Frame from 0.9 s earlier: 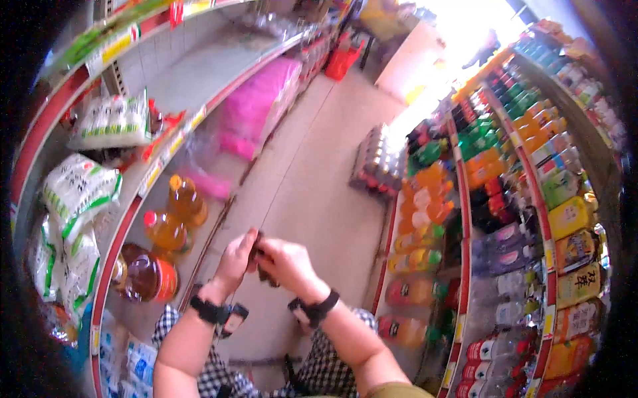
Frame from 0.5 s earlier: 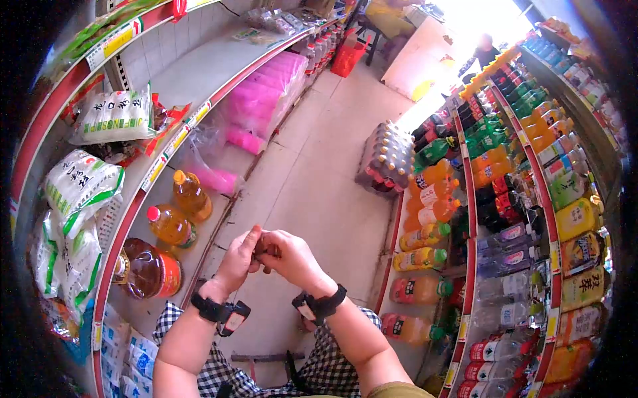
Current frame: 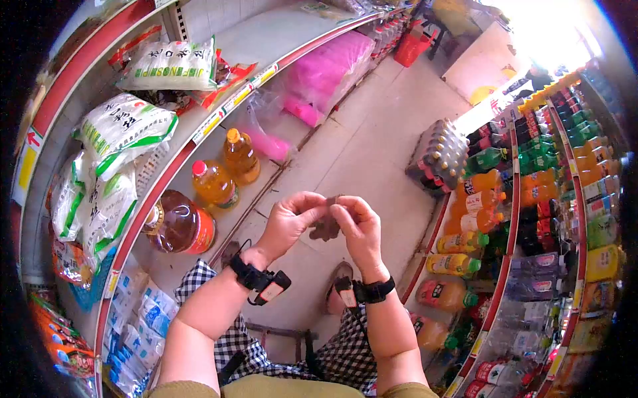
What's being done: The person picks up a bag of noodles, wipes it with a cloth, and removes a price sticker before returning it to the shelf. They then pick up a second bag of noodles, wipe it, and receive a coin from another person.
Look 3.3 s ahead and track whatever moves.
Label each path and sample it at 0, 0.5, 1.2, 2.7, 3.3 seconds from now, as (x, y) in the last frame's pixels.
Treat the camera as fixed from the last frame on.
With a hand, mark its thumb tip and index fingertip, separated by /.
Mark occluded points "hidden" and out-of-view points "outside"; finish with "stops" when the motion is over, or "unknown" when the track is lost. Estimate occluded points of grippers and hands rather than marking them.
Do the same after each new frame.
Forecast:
left hand: (323, 205)/(327, 197) (322, 205)/(327, 199) (314, 207)/(317, 209) (318, 204)/(324, 203) (320, 205)/(327, 206)
right hand: (335, 207)/(336, 200) (347, 203)/(347, 201) (356, 202)/(353, 201) (337, 212)/(335, 210) (337, 213)/(335, 206)

